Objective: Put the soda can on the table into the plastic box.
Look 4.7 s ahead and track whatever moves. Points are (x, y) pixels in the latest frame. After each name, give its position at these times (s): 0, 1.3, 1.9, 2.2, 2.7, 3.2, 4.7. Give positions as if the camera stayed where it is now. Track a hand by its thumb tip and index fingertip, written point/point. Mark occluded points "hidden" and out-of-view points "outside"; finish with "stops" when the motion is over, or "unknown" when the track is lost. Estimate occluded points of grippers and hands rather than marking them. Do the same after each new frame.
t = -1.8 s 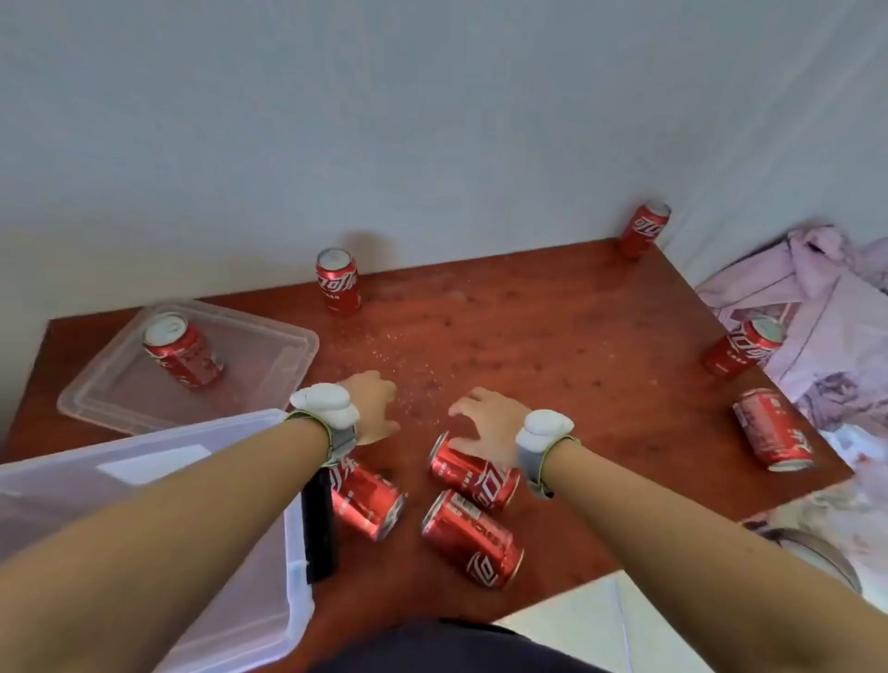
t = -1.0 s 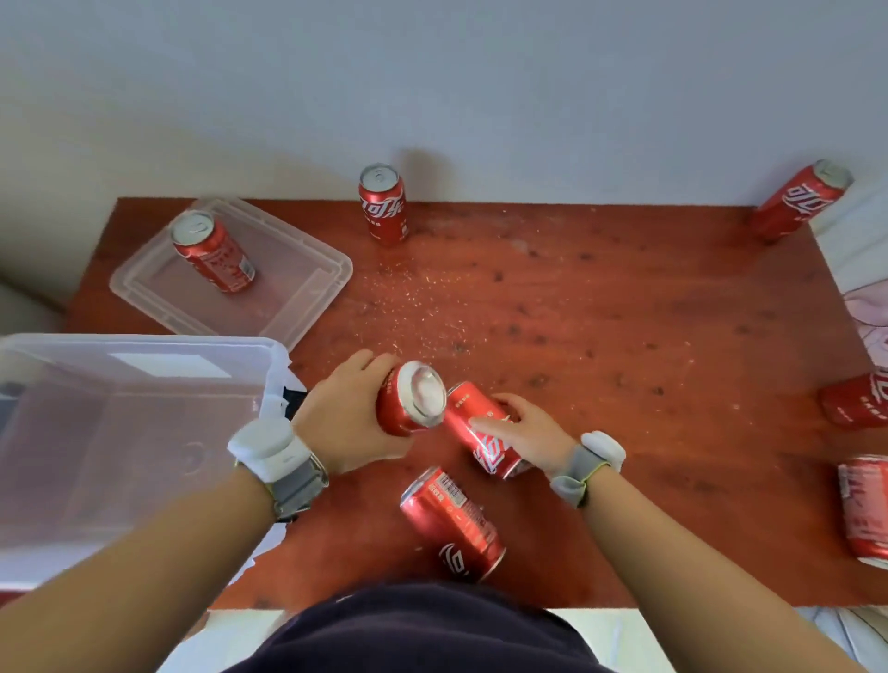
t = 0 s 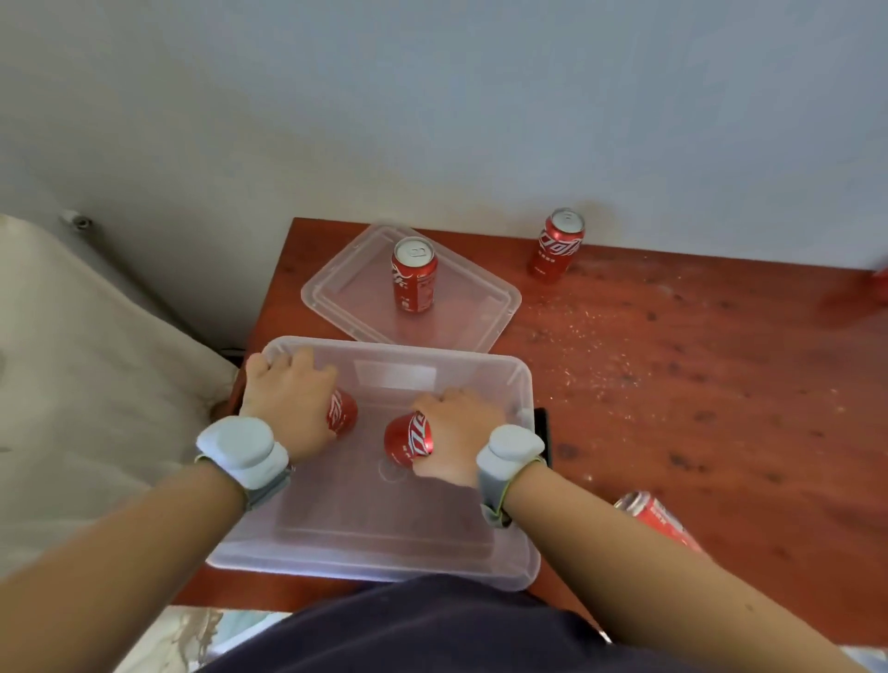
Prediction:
red soda can: (334, 412) (307, 387) stops
red soda can: (412, 437) (370, 408) stops
red soda can: (660, 525) (660, 525) (662, 477) (684, 379) (710, 365) (643, 344) (476, 396)
red soda can: (556, 244) (556, 244) (556, 244) (565, 239) (564, 265) (519, 331) (416, 396)
left hand: (342, 428)/(328, 382) (535, 416)/(541, 369) (610, 428)/(614, 380) (603, 270)/(584, 212) (602, 268)/(581, 231) (569, 360)/(548, 275) (285, 345)/(280, 370)
right hand: (414, 465)/(417, 409) (597, 453)/(623, 421) (636, 459)/(630, 451) (681, 403)/(671, 341) (702, 375)/(693, 336) (639, 362)/(616, 306) (397, 277)/(405, 240)

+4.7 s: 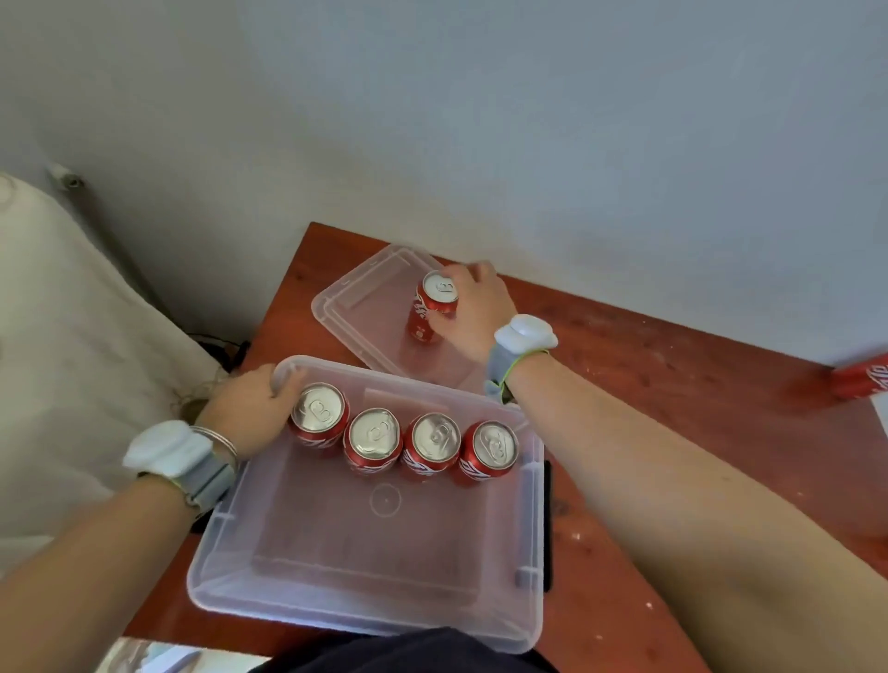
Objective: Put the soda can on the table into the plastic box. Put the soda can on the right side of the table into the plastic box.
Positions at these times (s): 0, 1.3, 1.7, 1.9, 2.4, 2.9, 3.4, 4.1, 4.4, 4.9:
red soda can: (433, 305) (293, 479) (300, 476) stops
red soda can: outside outside outside outside outside outside outside (788, 507) (557, 500) (371, 507)
red soda can: outside outside outside outside outside outside outside (769, 486) (632, 406) (451, 527)
left hand: (303, 365)/(287, 387) (298, 360)/(287, 391) (306, 365)/(288, 383) (418, 363)/(396, 306) (788, 505)/(777, 448) outside outside (806, 544)/(812, 473) (571, 538)/(561, 446) (397, 540)/(386, 455)
right hand: (430, 313)/(442, 276) (309, 524)/(294, 454) (336, 483)/(346, 433) (489, 449)/(509, 404) (879, 563)/outside outside outside (735, 506)/(771, 462) (600, 454)/(623, 361) (463, 551)/(442, 476)

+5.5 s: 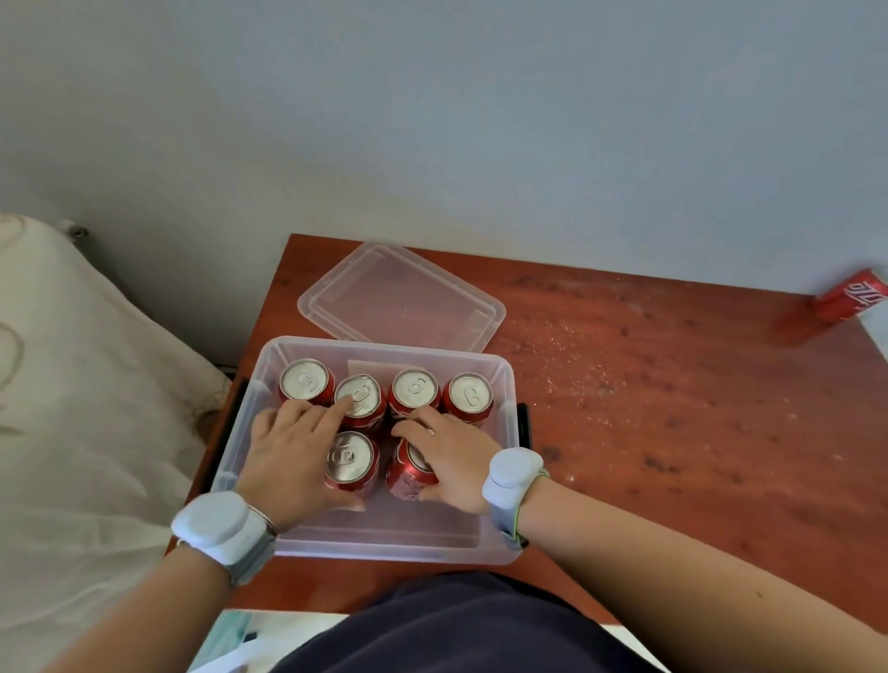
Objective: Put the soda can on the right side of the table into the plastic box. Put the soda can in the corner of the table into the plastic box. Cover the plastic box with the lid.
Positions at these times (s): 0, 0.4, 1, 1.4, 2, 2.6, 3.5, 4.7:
red soda can: (411, 469) (402, 456) (412, 451) stops
red soda can: (851, 296) (851, 296) (851, 296) (851, 296) (854, 291) (804, 272) (465, 429) (468, 465)
left hand: (371, 501)/(350, 393) (367, 494)/(351, 397) (583, 415)/(561, 353) (718, 415)/(698, 368) (764, 375)/(746, 346) (692, 342)/(675, 309) (393, 383)/(360, 336) (381, 390)/(361, 341)
right hand: (419, 492)/(396, 425) (412, 474)/(379, 415) (650, 417)/(645, 394) (814, 378)/(817, 352) (846, 292)/(861, 272) (798, 291)/(821, 251) (462, 465)/(429, 398) (443, 341)/(464, 283)

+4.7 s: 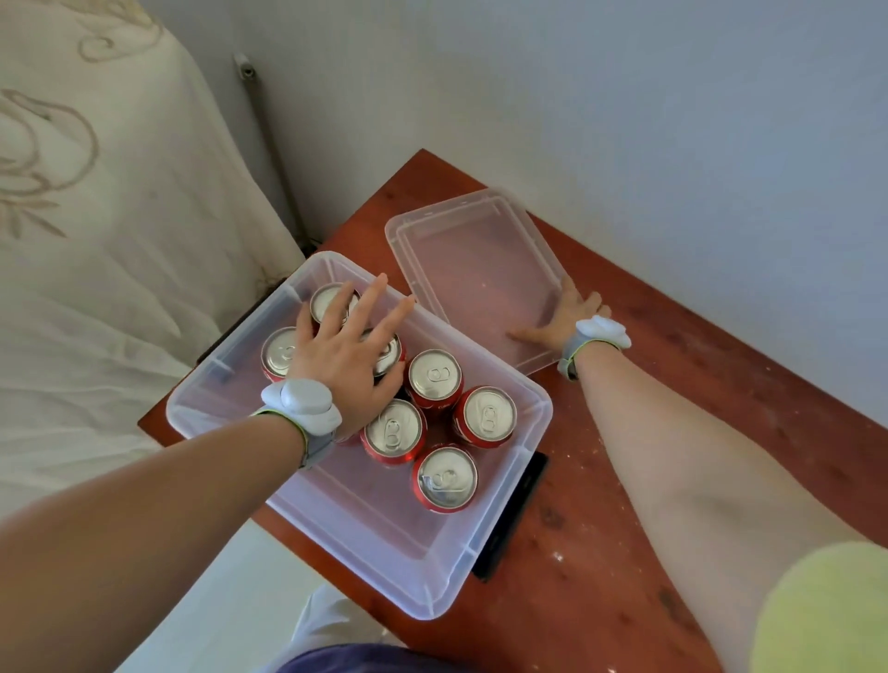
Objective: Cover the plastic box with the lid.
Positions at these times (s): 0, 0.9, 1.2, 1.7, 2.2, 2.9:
clear plastic lid: (480, 282) (410, 358) (381, 421) (389, 417) (386, 420) (360, 418)
left hand: (401, 356)/(408, 295) (213, 331)/(209, 303) (229, 351)/(191, 315) (271, 348)/(218, 327) (285, 345)/(241, 346) (365, 376)/(313, 328)
right hand: (506, 334)/(566, 283) (420, 532)/(416, 464) (339, 400)/(358, 343) (355, 346)/(380, 279) (358, 343)/(380, 278) (526, 408)/(553, 412)

